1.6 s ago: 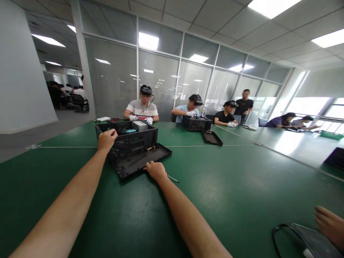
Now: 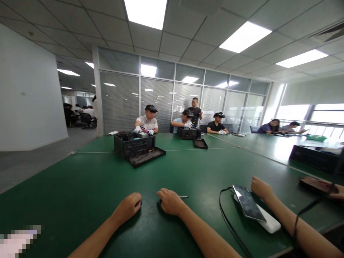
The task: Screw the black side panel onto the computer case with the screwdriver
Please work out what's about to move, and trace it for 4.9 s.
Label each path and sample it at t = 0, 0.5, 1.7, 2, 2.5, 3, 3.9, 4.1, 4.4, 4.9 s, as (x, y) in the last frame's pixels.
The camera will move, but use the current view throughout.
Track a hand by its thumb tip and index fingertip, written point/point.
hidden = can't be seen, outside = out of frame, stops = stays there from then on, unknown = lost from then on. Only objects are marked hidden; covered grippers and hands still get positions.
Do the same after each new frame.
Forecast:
orange and black screwdriver: (180, 196) (163, 199) (161, 203) (162, 203) (159, 202) stops
left hand: (139, 202)/(140, 206) (144, 206)/(146, 208) (148, 207)/(149, 208) (147, 208)/(149, 208) (146, 207)/(149, 209) (145, 208)/(148, 209) (146, 207)/(149, 208) stops

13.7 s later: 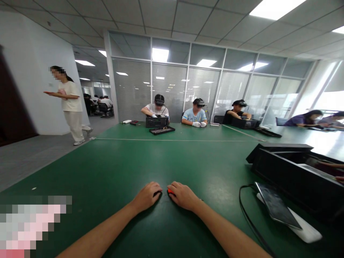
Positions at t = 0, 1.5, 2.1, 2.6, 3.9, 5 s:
orange and black screwdriver: (173, 191) (183, 169) (170, 182) (229, 207) (209, 142) (212, 177)
black computer case with colored wires: (296, 177) (296, 177) (296, 177) (197, 161) (148, 166) (130, 157)
black latticed case panel: (279, 149) (279, 149) (279, 149) (279, 149) (186, 153) (183, 177)
left hand: (160, 193)/(163, 194) (153, 177)/(154, 176) (151, 176)/(151, 175) (195, 162)/(199, 162) (125, 141)/(124, 143) (99, 151)/(99, 151)
right hand: (170, 195)/(168, 190) (189, 160)/(186, 166) (174, 180)/(174, 181) (241, 194)/(233, 203) (203, 145)/(204, 146) (207, 180)/(206, 183)

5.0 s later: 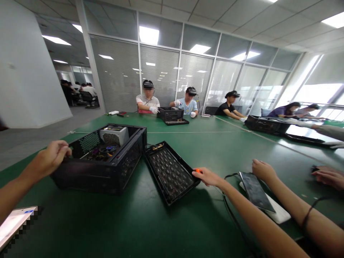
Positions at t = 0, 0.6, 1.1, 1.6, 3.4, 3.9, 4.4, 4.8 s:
orange and black screwdriver: (199, 171) (191, 183) (195, 180) (190, 185) (200, 171) (198, 163) (197, 162) (192, 153)
black computer case with colored wires: (102, 158) (100, 155) (101, 154) (102, 153) hidden hidden (97, 153) (97, 153)
black latticed case panel: (170, 172) (164, 178) (167, 177) (165, 181) (169, 177) (170, 173) (171, 171) (169, 170)
left hand: (68, 150)/(68, 149) (90, 148)/(89, 146) unknown
right hand: (193, 174)/(193, 177) (186, 187)/(187, 190) (192, 185)/(194, 187) (191, 188)/(193, 188) (200, 168)/(202, 171) (197, 165)/(196, 167) (199, 159)/(199, 162) (191, 156)/(190, 155)

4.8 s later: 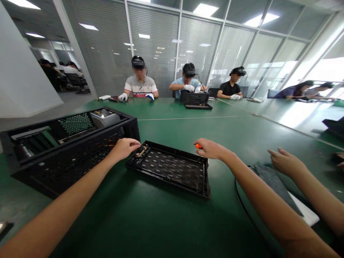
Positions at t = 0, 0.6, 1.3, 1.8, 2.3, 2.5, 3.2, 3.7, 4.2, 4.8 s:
orange and black screwdriver: (199, 146) (160, 123) (154, 128) (148, 127) (146, 126) (145, 126) (144, 126) (145, 126) (149, 122) (234, 217)
left hand: (140, 146)/(140, 147) (148, 144)/(149, 145) (147, 145)/(147, 146) (146, 145)/(147, 146) (146, 145)/(147, 145) (146, 144)/(146, 145) (146, 144)/(147, 144) (146, 144)/(146, 145) (146, 143)/(147, 144) (28, 172)/(40, 166)
right hand: (199, 151)/(197, 149) (159, 117)/(160, 120) (151, 125)/(153, 126) (144, 125)/(144, 120) (144, 125)/(143, 121) (141, 126)/(142, 121) (139, 125)/(142, 122) (141, 126)/(143, 123) (143, 117)/(146, 116) (188, 204)/(186, 201)

